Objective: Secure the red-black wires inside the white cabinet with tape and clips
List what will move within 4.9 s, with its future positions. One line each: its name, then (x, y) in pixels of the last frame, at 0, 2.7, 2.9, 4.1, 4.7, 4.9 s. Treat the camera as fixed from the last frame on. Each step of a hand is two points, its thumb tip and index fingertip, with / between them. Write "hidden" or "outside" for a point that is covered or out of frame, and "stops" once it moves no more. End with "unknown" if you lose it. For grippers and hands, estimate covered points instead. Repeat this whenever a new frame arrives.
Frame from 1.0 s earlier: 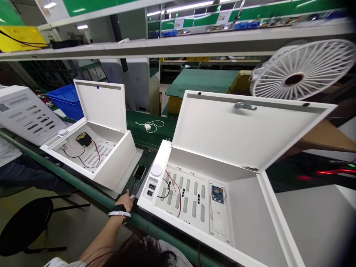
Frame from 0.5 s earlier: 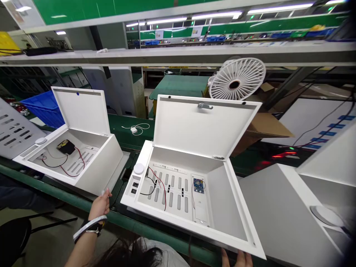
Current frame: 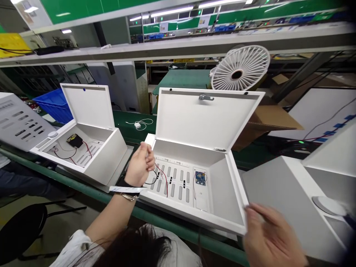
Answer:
tape roll with yellow core: (127, 190) (181, 232) (182, 224) (185, 228) (181, 217) (180, 213)
crumpled white tape backing: hidden hidden hidden (202, 238) (195, 212) (191, 208)
left hand: (145, 141)/(151, 151) (210, 250)/(207, 253) (215, 247)/(205, 242) (198, 242)/(206, 253) (190, 220)/(204, 226) (189, 214)/(199, 218)
right hand: (246, 215)/(256, 205) (193, 217)/(181, 218) (196, 211)/(184, 210) (198, 228)/(182, 222) (193, 202)/(186, 200) (192, 199)/(186, 197)

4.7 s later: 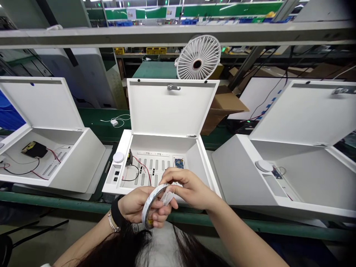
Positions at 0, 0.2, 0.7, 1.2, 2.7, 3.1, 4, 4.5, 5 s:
tape roll with yellow core: (155, 205) (154, 201) (158, 197) (154, 197) (167, 191) (176, 190) (175, 185) stops
crumpled white tape backing: (167, 197) (165, 194) (161, 185) (157, 186) (146, 176) (109, 162) hidden hidden (117, 136)
left hand: (163, 206)/(176, 207) (163, 200)/(172, 201) (163, 183)/(168, 190) (159, 183)/(165, 190) (148, 171)/(152, 177) (112, 160)/(113, 158) (116, 127)/(114, 140) (126, 131)/(122, 140) (128, 133)/(123, 141)
right hand: (165, 189)/(160, 188) (165, 185)/(160, 185) (166, 176)/(162, 178) (164, 177)/(162, 184) (178, 176)/(174, 176) (188, 178)/(183, 177) stops

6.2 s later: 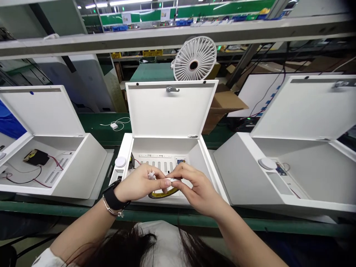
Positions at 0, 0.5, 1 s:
tape roll with yellow core: (164, 188) (170, 183) (176, 181)
crumpled white tape backing: (151, 176) (155, 184) (157, 180)
left hand: (172, 182)/(168, 189) (174, 186)/(174, 178) (174, 179)/(172, 182)
right hand: (174, 182)/(167, 179) (182, 181)/(178, 180) (187, 181)/(180, 171)

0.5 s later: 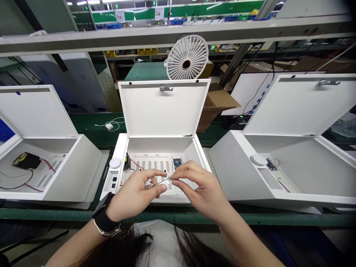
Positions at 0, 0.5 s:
right hand: (176, 181)/(171, 179) (181, 180)/(173, 170)

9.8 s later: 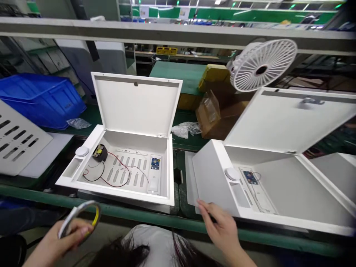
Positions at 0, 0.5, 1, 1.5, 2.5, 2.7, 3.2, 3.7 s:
tape roll with yellow core: hidden (128, 191) (136, 193) (92, 153) (99, 148) stops
crumpled white tape backing: hidden hidden (108, 196) (66, 173) (80, 159) stops
right hand: (201, 210)/(195, 201) (142, 196)/(136, 168) (147, 192)/(138, 175) (140, 154)/(138, 154) (133, 156)/(133, 156) (136, 151)/(137, 151) (142, 154)/(145, 152) (142, 152)/(145, 152)

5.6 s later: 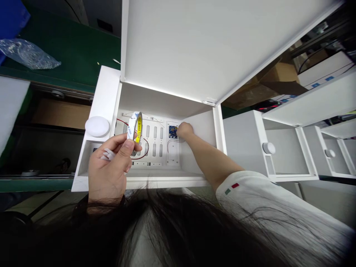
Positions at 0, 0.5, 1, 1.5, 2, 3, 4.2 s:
tape roll with yellow core: (135, 131) (135, 130) (137, 131) (137, 132) (137, 132) (157, 147) (149, 148)
left hand: (132, 139)/(133, 136) (132, 138)/(134, 136) (132, 138)/(133, 136) (132, 138)/(132, 136) (134, 138)/(133, 135) (162, 152)/(160, 149) (152, 146)/(153, 145)

